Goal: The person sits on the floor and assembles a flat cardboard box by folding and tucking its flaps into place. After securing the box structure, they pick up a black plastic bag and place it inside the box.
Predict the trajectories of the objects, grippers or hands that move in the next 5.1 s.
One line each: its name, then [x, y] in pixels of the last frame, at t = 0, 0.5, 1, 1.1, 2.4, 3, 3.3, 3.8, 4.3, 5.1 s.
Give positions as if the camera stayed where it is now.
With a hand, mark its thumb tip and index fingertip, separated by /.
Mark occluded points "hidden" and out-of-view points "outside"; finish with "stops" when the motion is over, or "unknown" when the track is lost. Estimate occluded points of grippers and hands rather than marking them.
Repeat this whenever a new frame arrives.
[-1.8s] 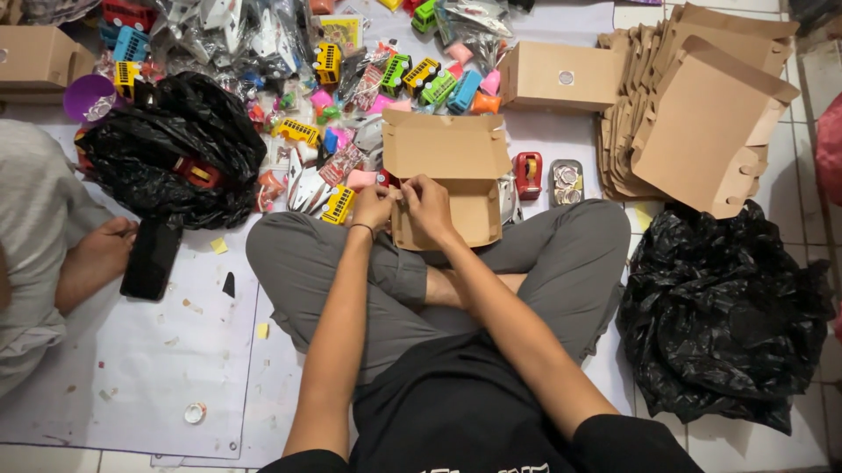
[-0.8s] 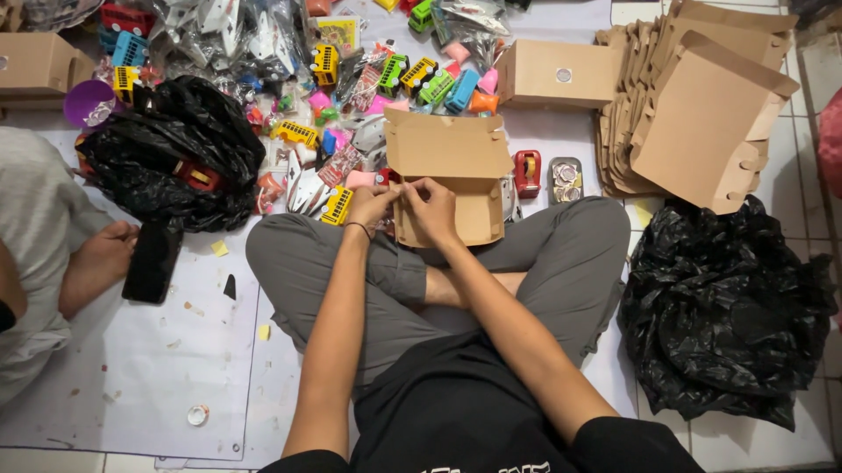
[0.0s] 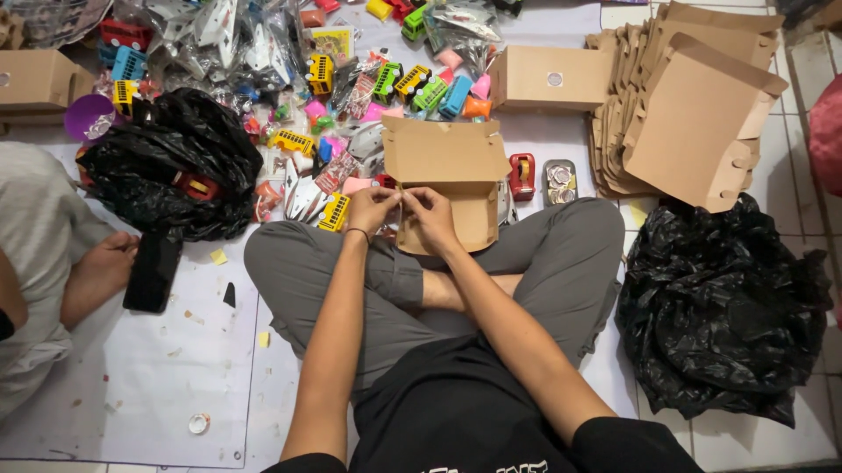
left hand: [402, 194]/[397, 191] [402, 192]/[397, 191] [408, 191]/[399, 189] [405, 191]/[403, 192] [393, 208]/[394, 200] [398, 206]/[392, 199] [395, 199]/[381, 205] [513, 130]/[493, 141] [494, 150]/[492, 149] [500, 157]/[493, 157]
right hand: [404, 192]/[404, 190] [405, 196]/[404, 195] [409, 193]/[405, 196] [413, 195]/[411, 195] [492, 144]/[500, 136] [512, 146]/[511, 143] [511, 145]/[510, 142] [507, 151]/[506, 148] stops

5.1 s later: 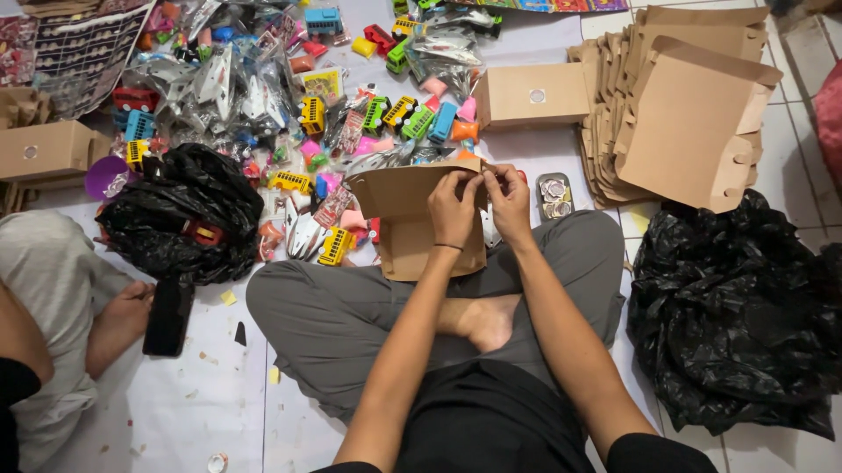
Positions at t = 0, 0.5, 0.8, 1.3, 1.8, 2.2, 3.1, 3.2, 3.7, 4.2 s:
right hand: [486, 172]/[484, 172] [485, 172]/[482, 172] [483, 173]/[482, 172] [484, 176]/[486, 171] [484, 177]/[482, 174] [484, 178]/[483, 176] [475, 180]/[479, 177] [475, 180]/[479, 177] [481, 179]/[480, 178] [470, 181]/[479, 178]

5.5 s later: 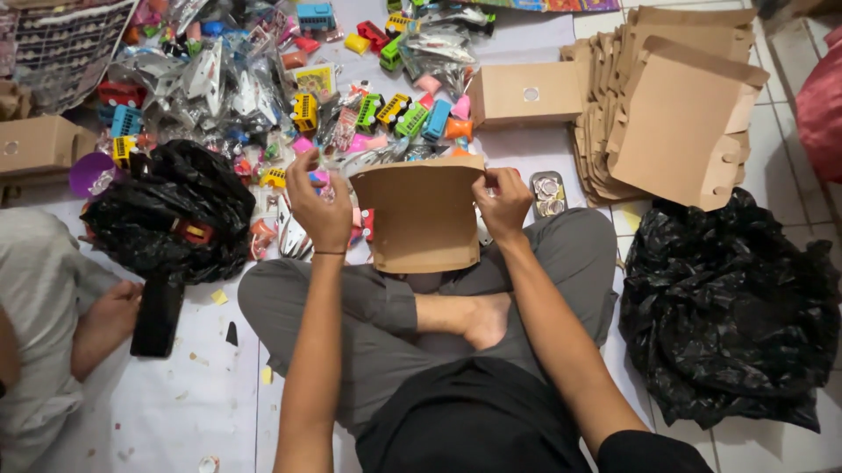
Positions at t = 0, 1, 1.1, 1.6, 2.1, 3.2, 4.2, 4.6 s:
left hand: [339, 177]/[329, 154] [359, 189]/[357, 182] [360, 189]/[358, 182] [361, 192]/[361, 184] [364, 191]/[362, 186] [369, 193]/[365, 188] [376, 199]/[376, 193] [376, 200]/[376, 198]
right hand: [484, 177]/[485, 179] [462, 180]/[468, 180] [430, 184]/[435, 189] [368, 193]/[371, 193] [381, 193]/[381, 193] [379, 195]/[379, 193] [389, 195]/[387, 191] [391, 192]/[389, 188]

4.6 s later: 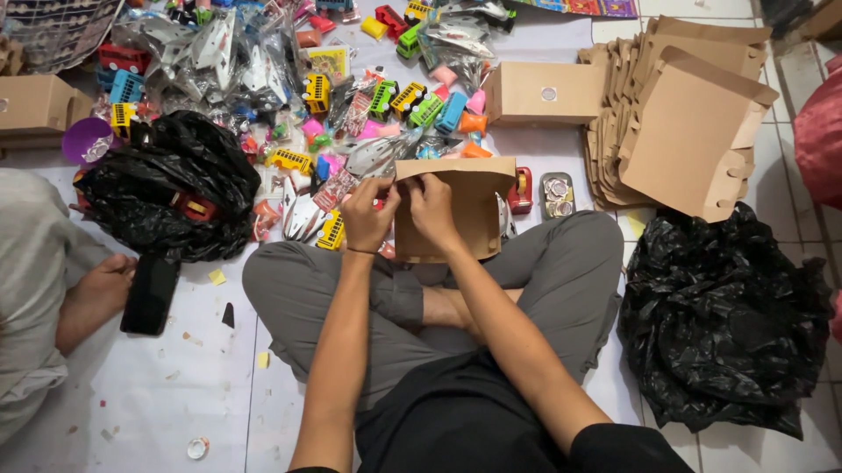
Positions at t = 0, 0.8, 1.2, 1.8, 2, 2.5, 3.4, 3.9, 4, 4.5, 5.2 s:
small black plastic bag: hidden hidden hidden hidden hidden hidden [735, 320] [722, 282] [672, 265] [491, 256] [463, 256]
left hand: [394, 187]/[394, 186] [382, 181]/[378, 163] [378, 184]/[379, 160] [387, 183]/[385, 171] [399, 189]/[385, 173] [392, 244]/[361, 209] [393, 252]/[393, 243] [396, 250]/[397, 235] [416, 258]/[415, 240] [438, 268]/[430, 248] [494, 305]/[505, 301]
right hand: [408, 181]/[406, 177] [487, 182]/[498, 162] [493, 179]/[489, 170] [485, 187]/[495, 164] [483, 189]/[492, 167] [544, 222]/[559, 198] [743, 317]/[747, 312] [763, 281]/[754, 271] [717, 269]/[709, 252] [574, 254]/[564, 254] [498, 273]/[503, 257]

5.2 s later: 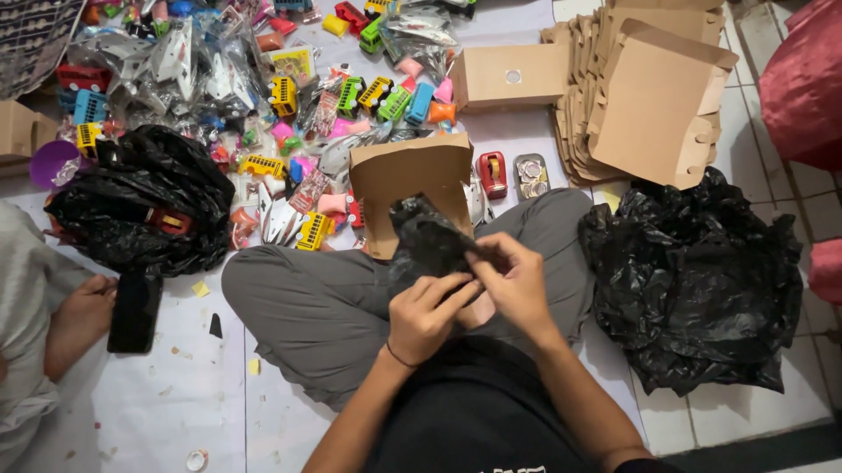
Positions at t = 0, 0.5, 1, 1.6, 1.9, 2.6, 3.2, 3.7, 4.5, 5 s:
small black plastic bag: [432, 244] [472, 253] [481, 293] [468, 279] [454, 283] [442, 276] [444, 267] [438, 247] [438, 247] [448, 257]
small red and white toy packet: [311, 192] [311, 192] [311, 192] [311, 192] hidden hidden [276, 205] [430, 282] [480, 256] [515, 239]
left hand: [465, 290]/[475, 286] [429, 279]/[422, 257] [427, 285]/[435, 271] [391, 291]/[401, 256] [328, 203]/[320, 193] [322, 201]/[300, 181] [300, 200]/[276, 193] [426, 278]/[421, 260] [443, 260]/[436, 242] [407, 206]/[383, 215]
right hand: [469, 259]/[473, 242] [520, 224]/[501, 223] [503, 254]/[482, 256] [541, 270]/[536, 274] [514, 267]/[509, 269] [503, 257]/[499, 249] [506, 250]/[503, 247] [482, 263]/[469, 241] [486, 250]/[480, 233] [514, 241]/[523, 226]

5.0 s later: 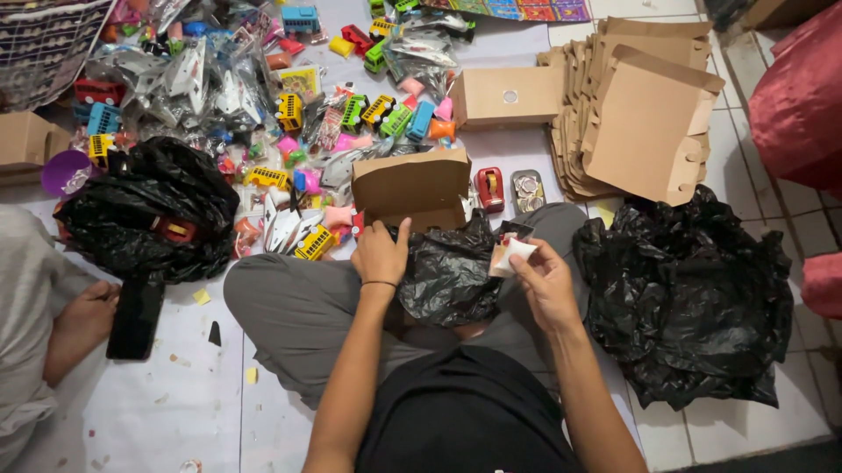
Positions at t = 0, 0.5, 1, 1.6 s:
small red and white toy packet: [512, 256] [511, 253] [473, 267] [470, 262]
left hand: [407, 222]/[383, 230] [436, 262]/[447, 247] [456, 260]/[454, 257] [452, 263]/[448, 260]
right hand: [511, 258]/[520, 243] [516, 253]/[524, 229] [487, 269]/[489, 233] [469, 285]/[482, 242]

